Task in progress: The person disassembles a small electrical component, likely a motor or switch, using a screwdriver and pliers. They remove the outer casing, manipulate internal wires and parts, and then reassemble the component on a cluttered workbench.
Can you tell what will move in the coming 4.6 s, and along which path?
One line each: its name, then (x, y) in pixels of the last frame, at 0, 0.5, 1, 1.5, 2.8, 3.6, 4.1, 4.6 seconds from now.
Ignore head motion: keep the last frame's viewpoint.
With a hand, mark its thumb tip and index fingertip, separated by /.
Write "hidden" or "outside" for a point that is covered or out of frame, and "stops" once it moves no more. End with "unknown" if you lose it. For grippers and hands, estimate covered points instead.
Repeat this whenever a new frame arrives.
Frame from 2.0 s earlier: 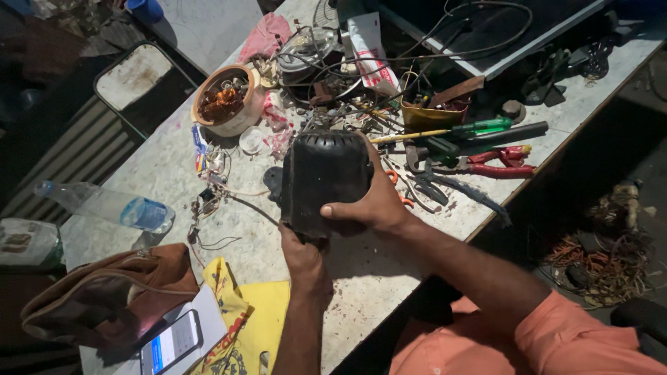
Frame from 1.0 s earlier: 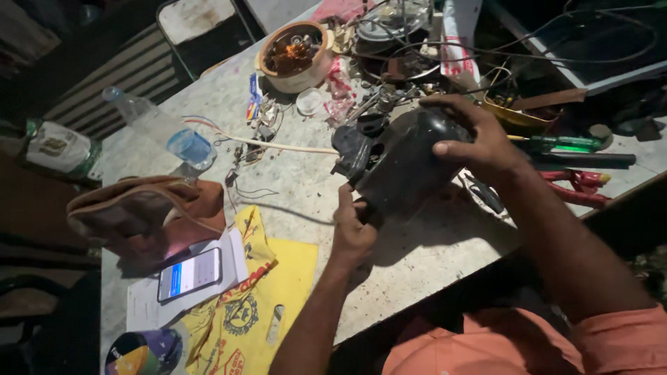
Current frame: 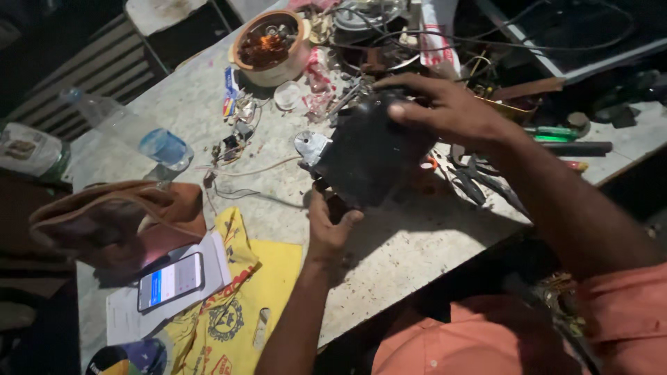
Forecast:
black plastic motor casing: (373, 151) (363, 144) (363, 148) (364, 149) (376, 158) (403, 155) (400, 153) (383, 136)
metal electric motor with black bracket: (315, 151) hidden hidden hidden hidden hidden hidden (367, 194)
left hand: (364, 211)/(341, 173) (335, 198)/(346, 190) (344, 191)/(354, 187) (325, 184)/(342, 188) (365, 196)/(343, 128) (389, 200)/(364, 127) (390, 202)/(358, 127) (382, 201)/(311, 151)
right hand: (394, 118)/(383, 89) (377, 142)/(358, 86) (374, 149)/(355, 87) (366, 135)/(362, 91) (382, 133)/(378, 120) (394, 172)/(412, 108) (406, 177)/(399, 99) (402, 117)/(402, 72)

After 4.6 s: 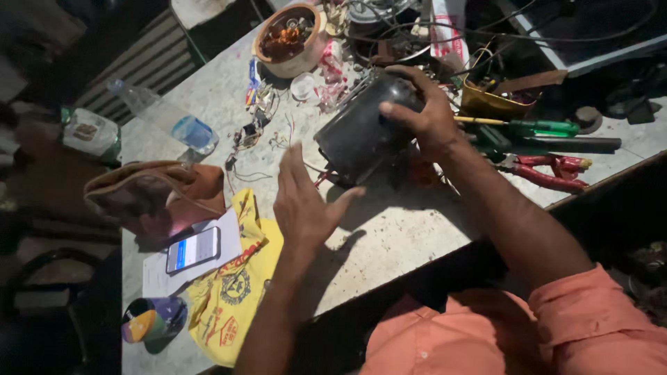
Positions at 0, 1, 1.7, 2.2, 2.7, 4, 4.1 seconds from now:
black plastic motor casing: (367, 127) (404, 53) (438, 79) hidden hidden hidden hidden
metal electric motor with black bracket: (346, 179) (324, 193) (356, 205) (355, 206) (354, 206) (342, 201) (335, 200)
left hand: (363, 187)/(294, 138) (296, 219)/(306, 209) (329, 225)/(325, 223) (332, 222)/(326, 219) (331, 218)/(328, 213) (354, 224)/(327, 182) (352, 223)/(314, 181)
right hand: (382, 110)/(387, 67) (473, 22)/(441, 15) (507, 23)/(480, 4) unknown

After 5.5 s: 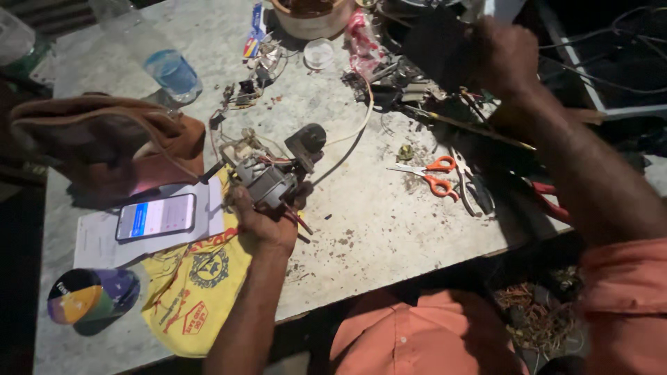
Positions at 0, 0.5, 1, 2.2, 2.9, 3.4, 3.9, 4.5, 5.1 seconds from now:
metal electric motor with black bracket: (263, 179) (294, 180) (298, 179) (292, 183) (289, 178) (292, 176) (307, 168) (325, 129) (327, 122)
white electrical cable: (360, 130) (360, 130) (360, 130) (360, 130) (360, 130) (360, 130) (406, 144) (410, 130) (420, 79)
left hand: (229, 180)/(258, 156) (269, 181)/(287, 161) (279, 184)/(287, 166) (265, 180)/(289, 164) (261, 176)/(284, 162) (260, 178)/(286, 163) (270, 177)/(306, 167) (351, 173)/(315, 122) (350, 132)/(325, 107)

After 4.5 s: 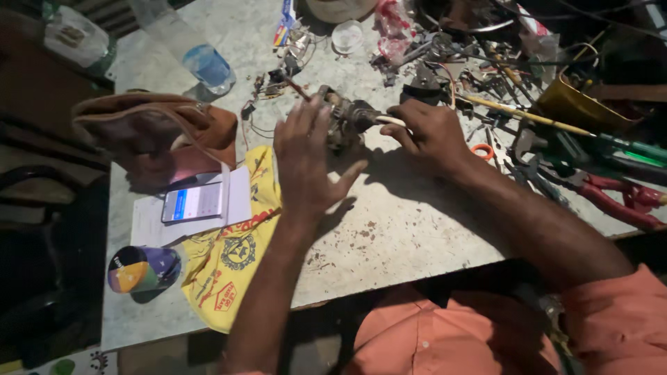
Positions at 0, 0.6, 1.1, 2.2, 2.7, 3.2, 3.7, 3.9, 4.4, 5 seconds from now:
metal electric motor with black bracket: (338, 119) (344, 111) (353, 134) (356, 139) (345, 149) (342, 154) (348, 148) (346, 148) (360, 164) (362, 162)
white electrical cable: (401, 122) (404, 75) (387, 75) (368, 70) (358, 102) (439, 76) (451, 71) (451, 69) (436, 84) (415, 90)
left hand: (365, 164)/(323, 113) (368, 120)/(341, 95) (376, 128)/(347, 113) (361, 124)/(342, 114) (337, 144)/(343, 113) (339, 147)/(344, 121) (351, 149)/(354, 120) (350, 151)/(352, 121) (360, 157)/(359, 124) (372, 164)/(368, 123)
right hand: (382, 130)/(388, 116) (396, 98)/(397, 87) (407, 90)/(399, 73) (399, 96)/(389, 96) (417, 151)/(393, 123) (411, 141)/(403, 110) (430, 108)/(432, 85) (429, 105)/(430, 86) (421, 115)/(422, 94) (413, 116)/(413, 102)

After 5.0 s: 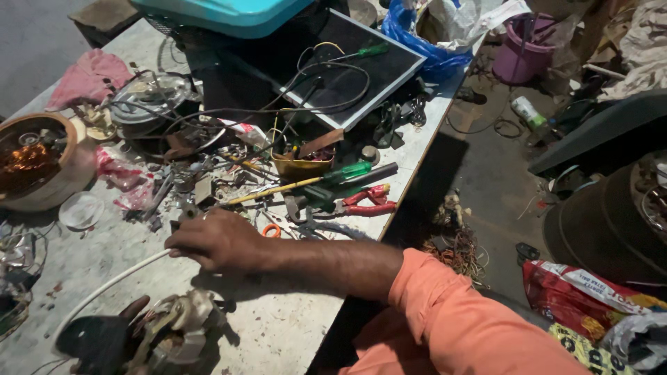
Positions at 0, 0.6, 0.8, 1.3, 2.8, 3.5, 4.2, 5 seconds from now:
metal electric motor with black bracket: (162, 331) (129, 315) (129, 313) (136, 309) (106, 335) (95, 349) (110, 349) (110, 334)
white electrical cable: (113, 281) (131, 278) (155, 292) (159, 293) hidden hidden hidden hidden
long yellow screwdriver shaft: (276, 190) (276, 190) (276, 190) (276, 190) (276, 190) (277, 192) (301, 244) (312, 185)
green screwdriver handle: (348, 172) (348, 172) (348, 172) (348, 172) (348, 172) (347, 176) (384, 210) (325, 290)
left hand: (173, 325)/(144, 290) (166, 320)/(113, 294) (171, 310)/(107, 306) (180, 319)/(109, 294) (153, 334)/(81, 318) (144, 339)/(61, 339) (176, 340)/(84, 342) (157, 329)/(79, 323)
right hand: (178, 259)/(170, 247) (181, 241)/(162, 204) (178, 255)/(150, 215) (178, 285)/(179, 266) (275, 229)/(237, 207) (334, 207)/(329, 184) (378, 244)/(350, 222) (313, 277)/(296, 253)

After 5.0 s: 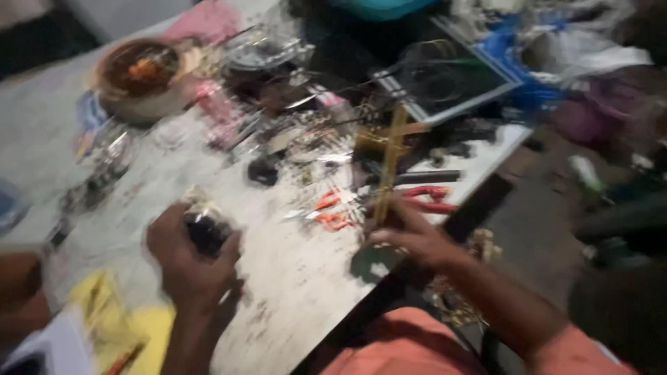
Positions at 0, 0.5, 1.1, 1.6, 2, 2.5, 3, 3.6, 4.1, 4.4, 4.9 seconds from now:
metal electric motor with black bracket: (206, 225) (208, 213) stops
long yellow screwdriver shaft: (392, 161) (275, 123) (263, 120) (265, 188) (291, 202) (293, 203) (292, 201) (294, 198) (295, 195) (295, 199) (293, 200)
green screwdriver handle: (372, 260) (244, 242) (228, 239) (225, 239) (227, 239) (226, 242) stops
left hand: (239, 236)/(190, 206) (267, 258)/(227, 208) (243, 239)/(230, 227) (247, 246)/(236, 228) (243, 242)/(238, 233) (244, 244)/(235, 233) (245, 248)/(235, 235) (248, 249)/(234, 231) (247, 250)/(234, 231) (244, 250)/(234, 231) (240, 249)/(233, 232)
right hand: (375, 240)/(365, 215) (260, 197)/(256, 184) (274, 150)/(248, 152) (329, 186)/(320, 169) (356, 189)/(351, 175) (355, 182)/(352, 172) (352, 181)/(348, 171) (355, 176)/(351, 168) (359, 173)/(353, 167) (356, 179)/(351, 171) (354, 175)/(347, 170)

